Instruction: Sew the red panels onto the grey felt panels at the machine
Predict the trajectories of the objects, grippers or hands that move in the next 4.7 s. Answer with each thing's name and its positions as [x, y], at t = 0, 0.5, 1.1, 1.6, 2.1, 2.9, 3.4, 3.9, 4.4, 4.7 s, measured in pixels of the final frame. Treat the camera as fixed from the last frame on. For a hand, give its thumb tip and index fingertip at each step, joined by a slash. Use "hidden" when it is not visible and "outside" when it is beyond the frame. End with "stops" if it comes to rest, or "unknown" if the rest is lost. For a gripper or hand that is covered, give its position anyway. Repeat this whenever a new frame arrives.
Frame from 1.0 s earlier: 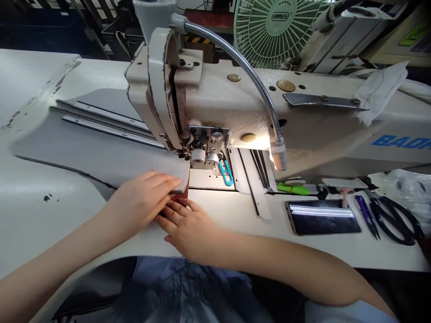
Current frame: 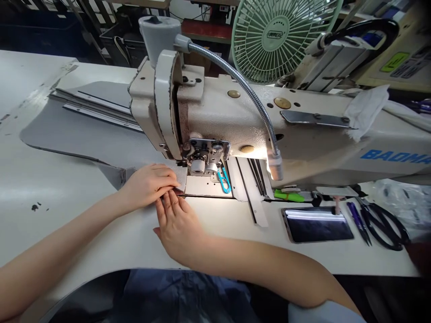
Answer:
grey felt panel with red backing: [108, 133] [108, 123] [109, 116] [102, 115] [105, 117] [73, 178] [26, 198] [58, 238] [93, 213] [93, 213]
left hand: [172, 182]/[178, 187] [172, 172]/[178, 179] [171, 161]/[177, 168] [175, 159]/[178, 164] [177, 160]/[179, 165] [18, 265]/[28, 232] unknown
right hand: [152, 230]/[158, 198] [152, 216]/[159, 187] [156, 202]/[164, 176] [158, 197]/[166, 173] [160, 196]/[165, 174] [166, 197]/[146, 189] [148, 209]/[149, 210] [160, 212]/[159, 210] [180, 199]/[176, 197] [187, 198]/[182, 193]

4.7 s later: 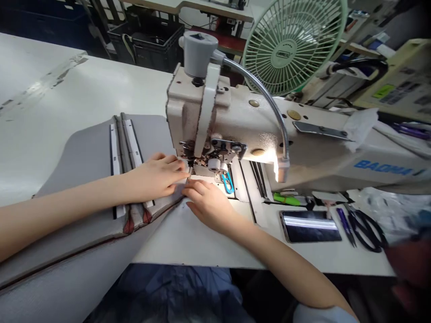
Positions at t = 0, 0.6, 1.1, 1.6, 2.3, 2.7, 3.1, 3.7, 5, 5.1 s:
grey felt panel with red backing: [104, 205] [100, 188] [93, 190] [104, 179] [111, 179] [106, 180] [110, 179] [110, 177] [107, 179] [106, 180]
white plastic strip with black edge: hidden [256, 194] [326, 315] [176, 269] [177, 263] [177, 264] [177, 261] [177, 258] [174, 244] [174, 240]
left hand: [175, 185]/[184, 181] [176, 201]/[167, 204] [176, 199]/[171, 205] [179, 195]/[169, 202] [180, 196]/[170, 201] [183, 195]/[174, 200] [185, 189]/[176, 194] [185, 189]/[178, 195] [183, 183]/[186, 184] [184, 180]/[185, 184]
right hand: [193, 196]/[189, 191] [253, 191]/[250, 190] [268, 280]/[251, 271] [184, 210]/[178, 198] [183, 208]/[179, 198] [184, 206]/[180, 197] [186, 201]/[183, 192] [186, 211]/[179, 199] [175, 219]/[180, 199] [176, 215]/[182, 199]

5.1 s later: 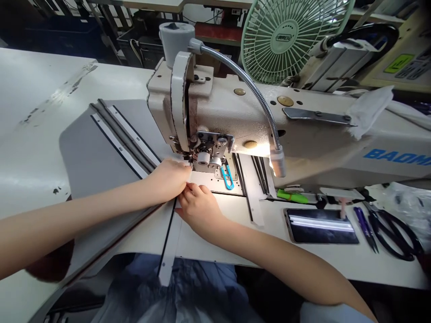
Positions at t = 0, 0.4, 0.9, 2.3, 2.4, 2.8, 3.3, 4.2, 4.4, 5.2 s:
grey felt panel with red backing: [108, 175] [113, 171] [117, 170] [120, 152] [121, 149] [127, 146] [127, 139] [130, 118] [130, 114] [133, 109]
white plastic strip with black edge: [172, 233] [176, 227] [172, 224] hidden hidden hidden hidden hidden hidden hidden
left hand: [181, 176]/[183, 180] [188, 169]/[189, 171] [181, 181]/[184, 181] [181, 178]/[185, 179] [181, 176]/[186, 178] [182, 192]/[186, 184] [175, 182]/[185, 179] [181, 167]/[186, 169] [182, 167]/[188, 167] [172, 143]/[176, 143]
right hand: [174, 210]/[181, 194] [176, 201]/[183, 191] [174, 216]/[179, 194] [184, 201]/[182, 194] [184, 199]/[183, 194] [183, 202]/[182, 199] [187, 193]/[183, 190] [194, 179]/[189, 172] [195, 178]/[187, 176] [194, 177]/[186, 177]

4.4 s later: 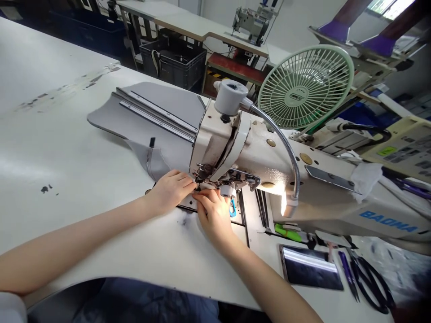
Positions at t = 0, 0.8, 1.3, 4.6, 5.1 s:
grey felt panel with red backing: [152, 127] [154, 123] [109, 161] hidden hidden
left hand: [189, 187]/[194, 188] [184, 162]/[186, 162] [155, 192]/[162, 172] unknown
right hand: [200, 200]/[192, 197] [201, 200]/[192, 198] [198, 204]/[190, 202] [60, 299]/[71, 279] unknown

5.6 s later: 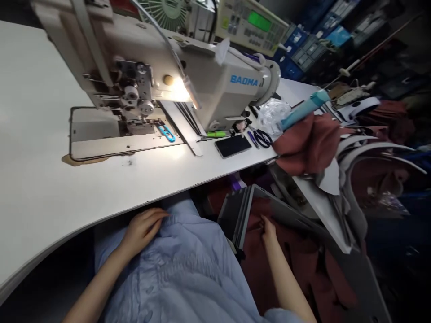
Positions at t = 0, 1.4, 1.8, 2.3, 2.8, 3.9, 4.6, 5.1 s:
red fabric panel: [261, 247] [20, 256] outside outside outside outside [82, 234] [88, 212]
left hand: [159, 219]/[168, 216] outside outside outside unknown
right hand: [266, 211]/[265, 212] [92, 193]/[63, 199] [76, 139]/[16, 148] [59, 137]/[11, 133] [58, 135]/[16, 133] [44, 139]/[6, 127] [110, 166]/[93, 165] [127, 172]/[105, 169]

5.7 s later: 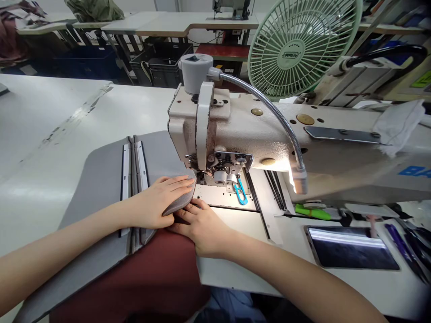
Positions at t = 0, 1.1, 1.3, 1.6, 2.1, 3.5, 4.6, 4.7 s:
red fabric panel: [141, 283] [148, 279] [145, 280] [146, 283] [146, 289] [161, 276] [133, 271] [127, 267]
grey felt panel with white strips: [121, 193] [108, 189] [98, 189] [105, 190] [121, 196] [146, 188] [154, 177] [153, 176]
left hand: [168, 212]/[195, 189] [187, 209]/[201, 190] [187, 207]/[200, 190] [186, 206]/[199, 194] [184, 209]/[197, 200] [167, 202]/[188, 181] [191, 194]/[192, 189] [192, 193]/[191, 189]
right hand: [184, 239]/[167, 226] [188, 234]/[173, 220] [190, 236]/[172, 218] [191, 234]/[175, 218] [192, 237]/[177, 223] [209, 232]/[188, 201] [190, 241]/[178, 208] [187, 234]/[177, 206]

